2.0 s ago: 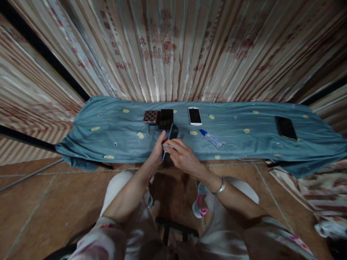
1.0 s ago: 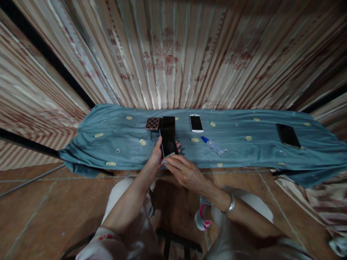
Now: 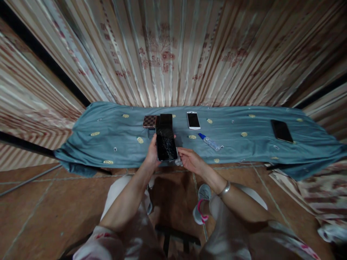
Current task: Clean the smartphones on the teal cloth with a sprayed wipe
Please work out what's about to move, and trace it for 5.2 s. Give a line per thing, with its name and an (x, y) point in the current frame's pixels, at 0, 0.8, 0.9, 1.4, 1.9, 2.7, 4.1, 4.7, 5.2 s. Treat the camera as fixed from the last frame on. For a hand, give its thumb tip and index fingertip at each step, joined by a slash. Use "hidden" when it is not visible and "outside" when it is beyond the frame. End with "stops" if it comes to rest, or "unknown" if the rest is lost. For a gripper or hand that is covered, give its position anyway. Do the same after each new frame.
blue gradient smartphone with cracked screen: (166, 144) (169, 140) (169, 142) (173, 142) (173, 149) (183, 151) (179, 147) (178, 148) (171, 145)
small grey-white wipe: (178, 160) (182, 154) (182, 153) (176, 146) (177, 132) (182, 128) (190, 138) (183, 129) hidden
left hand: (157, 133)/(170, 132) (164, 136)/(160, 131) (166, 138)/(161, 132) (174, 139)/(173, 140) (170, 137)/(178, 140) (182, 147)/(185, 149) (176, 140)/(184, 144) (175, 139)/(183, 144) (168, 136)/(175, 136)
right hand: (176, 150)/(177, 152) (179, 145)/(177, 147) (178, 144)/(176, 147) (177, 146)/(171, 142) (182, 140)/(174, 132) (185, 134)/(178, 126) (187, 130)/(184, 130) (185, 133)/(179, 124) (174, 145)/(167, 129)

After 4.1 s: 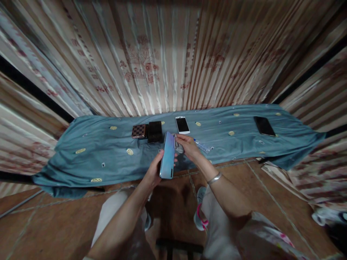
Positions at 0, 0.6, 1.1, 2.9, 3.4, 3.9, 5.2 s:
blue gradient smartphone with cracked screen: (168, 155) (167, 156) (160, 155) (168, 150) (159, 146) (147, 143) (169, 157)
small grey-white wipe: (178, 145) (170, 137) hidden (163, 129) (161, 142) (159, 156) (160, 134)
left hand: (165, 149)/(173, 152) (164, 148)/(172, 152) (156, 146)/(163, 145) (164, 143)/(170, 144) (155, 140)/(161, 144) (140, 136)/(152, 141) (164, 146)/(171, 145)
right hand: (174, 138)/(172, 138) (172, 140)/(166, 133) (161, 155)/(153, 140) (168, 142)/(160, 127) (166, 151)/(155, 144) (166, 161)/(158, 157) (168, 150)/(159, 135)

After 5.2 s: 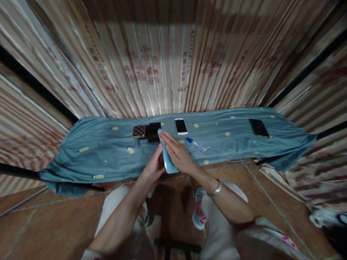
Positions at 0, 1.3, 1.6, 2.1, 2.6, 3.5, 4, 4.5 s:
blue gradient smartphone with cracked screen: (168, 155) (161, 148) (159, 145) (155, 142) (153, 142) (152, 143) (153, 143) (149, 141)
small grey-white wipe: (159, 132) (166, 139) (166, 142) (166, 149) (167, 151) stops
left hand: (163, 144)/(169, 143) (155, 141)/(161, 140) (153, 139)/(158, 141) (150, 136)/(157, 140) (146, 135)/(154, 138) (145, 136)/(154, 139) (145, 136)/(155, 139) (141, 135)/(151, 137)
right hand: (166, 146)/(158, 134) (168, 143)/(162, 137) (170, 145)/(162, 143) (171, 153)/(161, 152) (172, 154)/(163, 153) (171, 154)/(161, 153) stops

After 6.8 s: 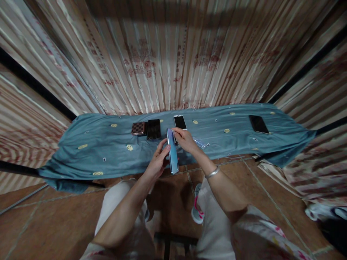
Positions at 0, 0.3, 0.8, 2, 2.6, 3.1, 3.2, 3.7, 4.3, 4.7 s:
blue gradient smartphone with cracked screen: (172, 151) (170, 148) (167, 148) (153, 147) (155, 149) (153, 147) (153, 146) (150, 143) (161, 153) (167, 154)
small grey-white wipe: (173, 142) (177, 142) (173, 146) (167, 164) (165, 165) (165, 164) (165, 164) (165, 159) (153, 135) (158, 130)
left hand: (171, 146)/(170, 140) (164, 141)/(168, 143) (164, 142)/(166, 140) (149, 141)/(138, 131) (160, 145)/(134, 125) (158, 143)/(143, 129) (159, 144)/(144, 130) (158, 143)/(140, 129) (154, 140)/(161, 141) (165, 144)/(167, 144)
right hand: (173, 132)/(167, 131) (171, 132)/(167, 132) (165, 136)/(163, 138) (163, 156)/(161, 161) (163, 158)/(162, 160) (161, 155)/(162, 160) (161, 155)/(161, 161) (164, 154)/(164, 161) (161, 148)/(152, 137) (165, 140)/(156, 130)

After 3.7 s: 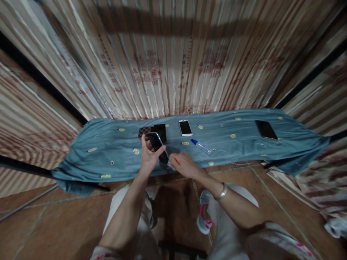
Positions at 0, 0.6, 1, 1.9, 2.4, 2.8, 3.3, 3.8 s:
blue gradient smartphone with cracked screen: (158, 147) (168, 157) (174, 158) (175, 162) (172, 159) (170, 157) (174, 158) (168, 156)
small grey-white wipe: (171, 163) (161, 140) (165, 135) (172, 145) (176, 150) (175, 154) hidden hidden
left hand: (165, 147)/(148, 134) (162, 145)/(168, 145) (172, 148)/(174, 148) (175, 153)/(177, 148) (171, 150)/(172, 148) (171, 149)/(167, 143) (174, 154)/(168, 144) unknown
right hand: (171, 158)/(170, 165) (169, 152)/(160, 141) (172, 144)/(164, 135) (175, 142)/(167, 142) (171, 142)/(170, 147) (170, 143)/(169, 149) (170, 146)/(168, 150) (165, 151)/(164, 157)

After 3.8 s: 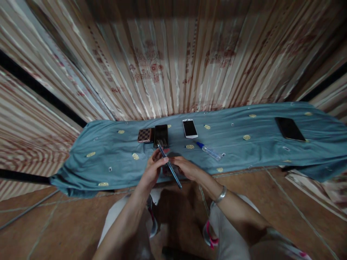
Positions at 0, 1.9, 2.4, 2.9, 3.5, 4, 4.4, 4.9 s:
blue gradient smartphone with cracked screen: (169, 165) (174, 161) (173, 164) (172, 153) (165, 150) (164, 149) (166, 149) (179, 155)
small grey-white wipe: hidden hidden hidden hidden hidden (169, 143) (164, 148) (181, 135)

